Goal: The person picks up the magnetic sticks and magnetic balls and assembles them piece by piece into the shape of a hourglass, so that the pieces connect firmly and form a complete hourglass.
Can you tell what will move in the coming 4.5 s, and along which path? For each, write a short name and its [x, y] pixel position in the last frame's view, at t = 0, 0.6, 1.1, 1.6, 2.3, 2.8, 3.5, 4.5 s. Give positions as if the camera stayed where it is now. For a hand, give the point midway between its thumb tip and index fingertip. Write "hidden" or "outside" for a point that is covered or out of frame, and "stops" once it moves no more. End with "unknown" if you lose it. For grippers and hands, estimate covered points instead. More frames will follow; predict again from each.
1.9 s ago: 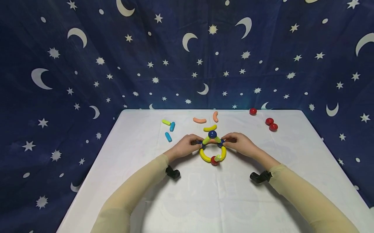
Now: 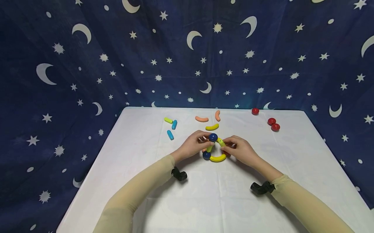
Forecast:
left hand: [215, 140] [219, 141] [218, 141] [207, 154] [205, 141] [207, 139] [171, 135] [172, 135]
right hand: [223, 146] [223, 146] [223, 147] [227, 151] [221, 162] [232, 147] [229, 149] [229, 149]

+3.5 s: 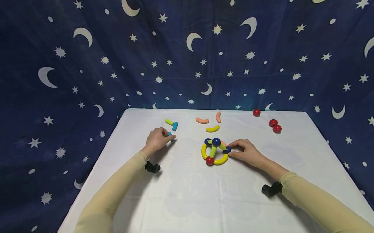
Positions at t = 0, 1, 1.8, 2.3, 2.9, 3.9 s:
blue magnetic stick: [170, 135] [170, 137] [171, 137] [174, 134] [184, 131] [199, 133]
left hand: [172, 136] [172, 137] [172, 138] [175, 135] [185, 133] [200, 135]

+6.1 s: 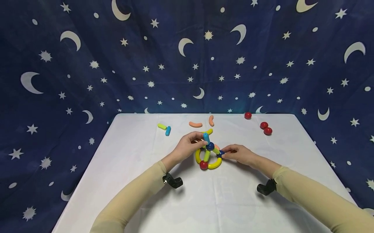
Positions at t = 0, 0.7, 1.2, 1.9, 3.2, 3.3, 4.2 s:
blue magnetic stick: [206, 138] [207, 140] [207, 140] [207, 140] [211, 136] [212, 136] [217, 138]
left hand: [208, 141] [210, 144] [212, 146] [192, 140] [201, 149] [202, 147] [199, 142]
right hand: [223, 155] [223, 155] [223, 154] [223, 154] [218, 169] [215, 172] [226, 155]

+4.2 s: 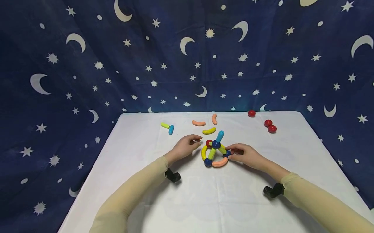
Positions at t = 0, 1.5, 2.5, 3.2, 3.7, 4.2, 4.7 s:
blue magnetic stick: [171, 129] [176, 134] [200, 134] [210, 137] stops
left hand: [202, 141] [177, 134] [202, 136] [211, 140] [213, 141] [213, 147] [209, 162]

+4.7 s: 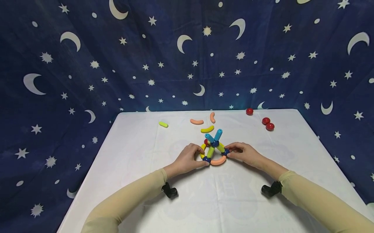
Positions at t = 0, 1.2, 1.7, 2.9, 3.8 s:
blue magnetic stick: [219, 135] [207, 135] stops
left hand: [207, 160] [199, 155] stops
right hand: [228, 152] [263, 130] [276, 125] stops

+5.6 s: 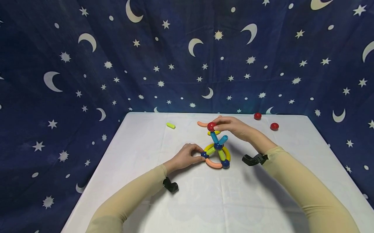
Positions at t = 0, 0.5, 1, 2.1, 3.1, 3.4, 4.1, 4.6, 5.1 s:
red magnetic ball: [274, 127] [274, 127] [274, 127] [274, 127] [274, 127] [276, 127] [273, 128] [243, 132] [235, 131]
left hand: [206, 157] [206, 157] [206, 156] [217, 136] [225, 144] stops
right hand: [213, 128] [213, 129] [213, 129] [228, 121] [283, 124] [281, 125] [276, 127] [244, 132] [235, 132]

